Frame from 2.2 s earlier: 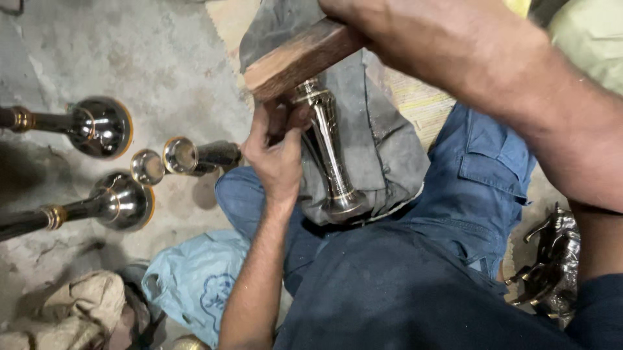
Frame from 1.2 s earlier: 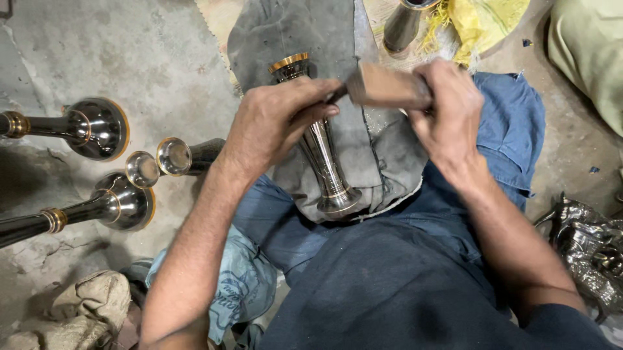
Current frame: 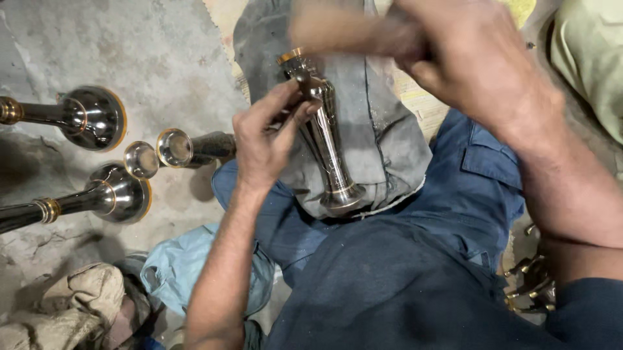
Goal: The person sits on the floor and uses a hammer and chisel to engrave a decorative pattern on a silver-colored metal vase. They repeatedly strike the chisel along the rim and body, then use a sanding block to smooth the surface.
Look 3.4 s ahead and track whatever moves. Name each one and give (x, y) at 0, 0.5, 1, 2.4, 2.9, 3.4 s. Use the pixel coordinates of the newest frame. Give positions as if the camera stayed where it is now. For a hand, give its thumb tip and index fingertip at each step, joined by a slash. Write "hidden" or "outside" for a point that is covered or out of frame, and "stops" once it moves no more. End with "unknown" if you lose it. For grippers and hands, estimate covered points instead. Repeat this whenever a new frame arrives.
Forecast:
wooden block mallet: (370, 33) (340, 35) (311, 38) (321, 25) (333, 29) (345, 33)
thin metal chisel: (304, 86) (286, 111) (302, 87) (292, 99) (282, 126) (308, 106)
left hand: (306, 108)/(297, 82) (297, 112)/(285, 109) (316, 106)/(304, 83) (298, 120)/(283, 96) (300, 121)/(282, 118) (318, 119)/(308, 101)

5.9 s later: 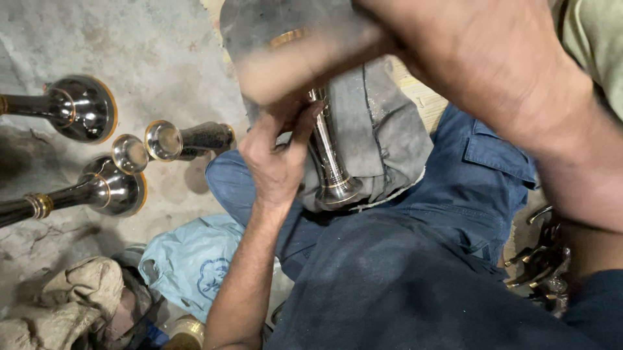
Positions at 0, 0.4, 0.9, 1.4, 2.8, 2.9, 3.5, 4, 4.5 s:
wooden block mallet: (321, 56) (397, 66) (404, 29) hidden (381, 50) (381, 58) (438, 100) (423, 105) (448, 88)
thin metal chisel: (300, 105) (329, 95) (317, 98) (286, 127) (314, 93) (317, 96) (363, 99) (370, 108) (317, 98)
left hand: (314, 110)/(301, 89) (335, 110)/(330, 78) (322, 114)/(313, 86) (304, 125)/(287, 130) (321, 110)/(307, 84) (329, 109)/(315, 83) (356, 118)/(365, 89) (358, 124)/(369, 98) (336, 113)/(338, 81)
right hand: (397, 40)/(398, 4) (424, 76)/(433, 47) (413, 62)/(426, 28) unknown

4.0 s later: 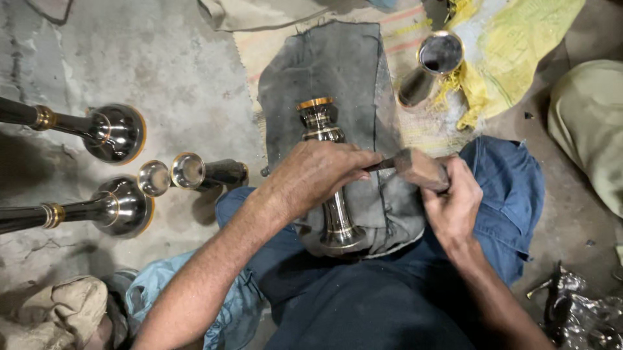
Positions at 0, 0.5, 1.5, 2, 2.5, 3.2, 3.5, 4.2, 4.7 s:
wooden block mallet: (425, 170) (449, 159) (388, 128) (371, 127) (381, 142) (371, 143) (378, 137) (397, 135) (415, 154)
thin metal chisel: (378, 166) (333, 152) (313, 174) (314, 180) (303, 198) (299, 189) (310, 179) (337, 154) (362, 153)
left hand: (366, 180)/(378, 158) (348, 167)/(352, 140) (329, 170)/(316, 155) (331, 175)/(315, 159) (322, 178)/(309, 171) (318, 174)/(305, 162) (324, 175)/(310, 162) (345, 165)/(338, 139) (358, 171)/(364, 145)
right hand: (424, 181)/(438, 171) (422, 170)/(442, 157) (396, 132)/(397, 105) (396, 136)/(391, 102) (399, 135)/(388, 112) (393, 139)/(382, 112) (399, 137)/(401, 112) (412, 149)/(426, 124) (409, 177)/(424, 161)

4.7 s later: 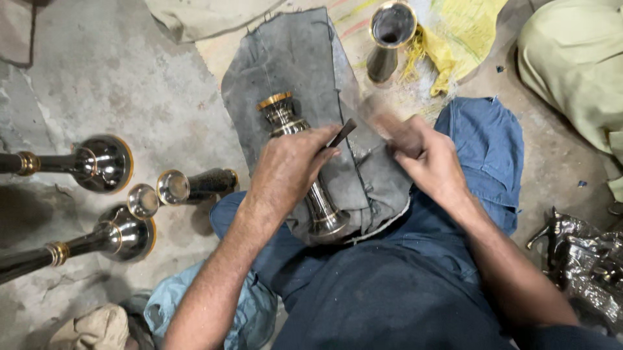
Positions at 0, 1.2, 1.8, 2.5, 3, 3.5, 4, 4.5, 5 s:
wooden block mallet: (394, 128) (352, 225) (279, 106) (270, 136) (299, 134) (324, 103) (353, 99) (398, 85) (421, 98)
thin metal chisel: (338, 137) (264, 166) (269, 167) (287, 165) (289, 160) (290, 155) (304, 144) (314, 135) (340, 128)
left hand: (338, 156)/(339, 129) (298, 156)/(278, 140) (308, 159)/(295, 154) (301, 160)/(292, 162) (310, 163)/(296, 164) (305, 158)/(289, 146) (318, 154)/(306, 132) (326, 145)/(321, 118) (340, 145)/(340, 119)
right hand: (393, 152)/(404, 134) (372, 204)/(354, 189) (313, 91)/(298, 66) (302, 109)/(283, 89) (314, 111)/(302, 86) (359, 102)/(352, 70) (381, 112)/(383, 83) (398, 113)/(408, 83) (407, 126)/(417, 103)

